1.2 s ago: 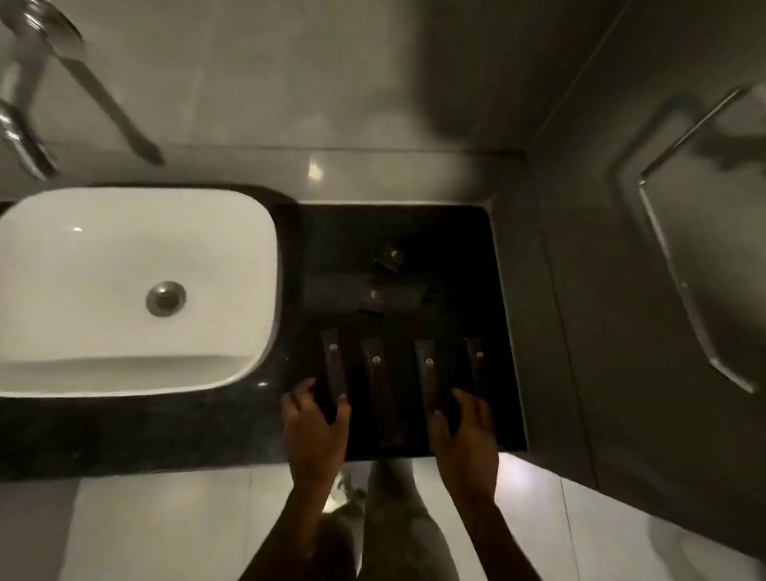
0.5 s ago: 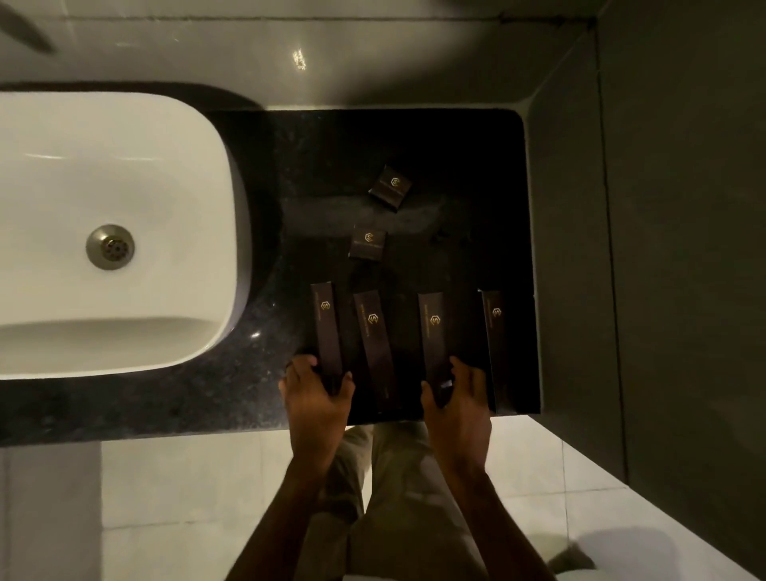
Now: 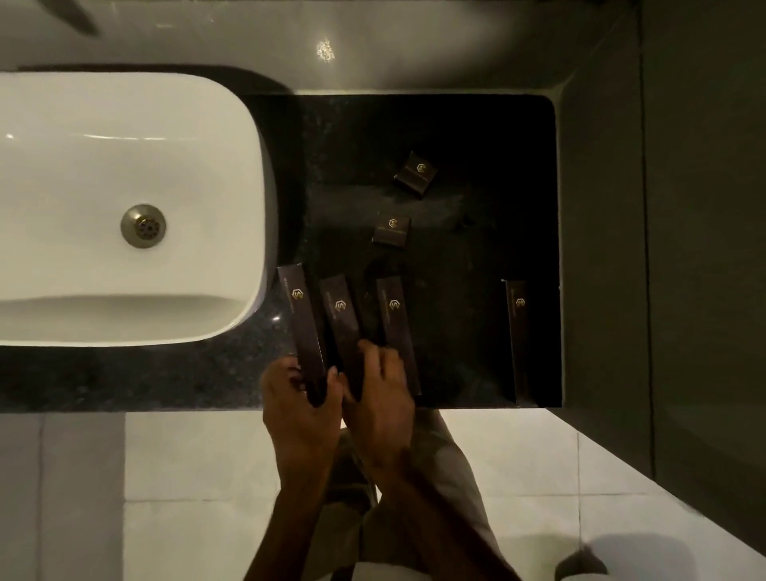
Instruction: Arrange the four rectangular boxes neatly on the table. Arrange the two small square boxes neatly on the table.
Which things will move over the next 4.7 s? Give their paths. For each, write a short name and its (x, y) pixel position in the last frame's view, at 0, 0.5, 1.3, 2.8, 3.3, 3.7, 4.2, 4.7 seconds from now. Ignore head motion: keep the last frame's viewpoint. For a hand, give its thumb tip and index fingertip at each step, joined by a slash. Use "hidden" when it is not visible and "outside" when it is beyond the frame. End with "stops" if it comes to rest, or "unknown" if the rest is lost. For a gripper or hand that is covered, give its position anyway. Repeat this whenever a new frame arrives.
long brown rectangular box: (304, 329) (310, 345) (350, 348) stops
long brown rectangular box: (345, 329) (399, 337) stops
long brown rectangular box: (399, 334) (399, 334) (456, 331) (460, 333) (462, 342) stops
small square brown box: (391, 230) (391, 230) (391, 230) (391, 230) (390, 217) (343, 213) stops
small square brown box: (416, 174) (416, 174) (416, 174) (416, 174) (416, 171) (405, 190) (398, 202) (390, 215)
left hand: (336, 372)/(308, 366) (342, 385)/(313, 376) (328, 380)/(311, 350) (479, 384)/(467, 325) (400, 259)/(394, 199) (343, 234)/(334, 196) (405, 235)/(401, 189) (469, 236)/(468, 210)
right hand: (338, 373)/(360, 344) (366, 381)/(368, 370) (440, 362)/(459, 350) (507, 373)/(532, 359) (414, 174)/(432, 128) (399, 211)/(400, 172) (478, 210)/(503, 168) (494, 231)/(504, 214)

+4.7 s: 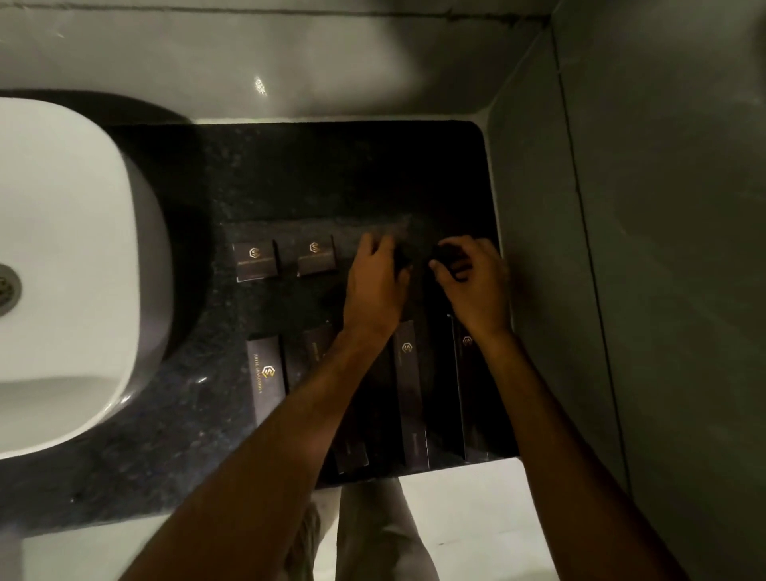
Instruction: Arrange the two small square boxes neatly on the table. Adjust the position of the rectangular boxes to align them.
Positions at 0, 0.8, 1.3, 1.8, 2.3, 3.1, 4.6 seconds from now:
long brown rectangular box: (268, 386) (268, 386) (268, 386) (268, 386) (268, 386) (263, 421) (275, 416)
long brown rectangular box: (410, 393) (410, 393) (409, 378) (410, 381) (412, 384) (382, 430) (382, 430)
long brown rectangular box: (472, 389) (472, 389) (470, 374) (456, 377) (461, 380) (439, 382) (439, 382)
left hand: (407, 272)/(403, 243) (413, 272)/(406, 240) (441, 436)/(405, 367) (436, 440)/(407, 372) (440, 436)/(406, 372) (271, 462)/(248, 408) (263, 311)/(239, 246)
right hand: (434, 265)/(443, 245) (434, 270)/(444, 243) (452, 413)/(487, 392) (449, 419)/(469, 399) (448, 421)/(480, 402) (336, 451)/(346, 404) (315, 302)/(322, 238)

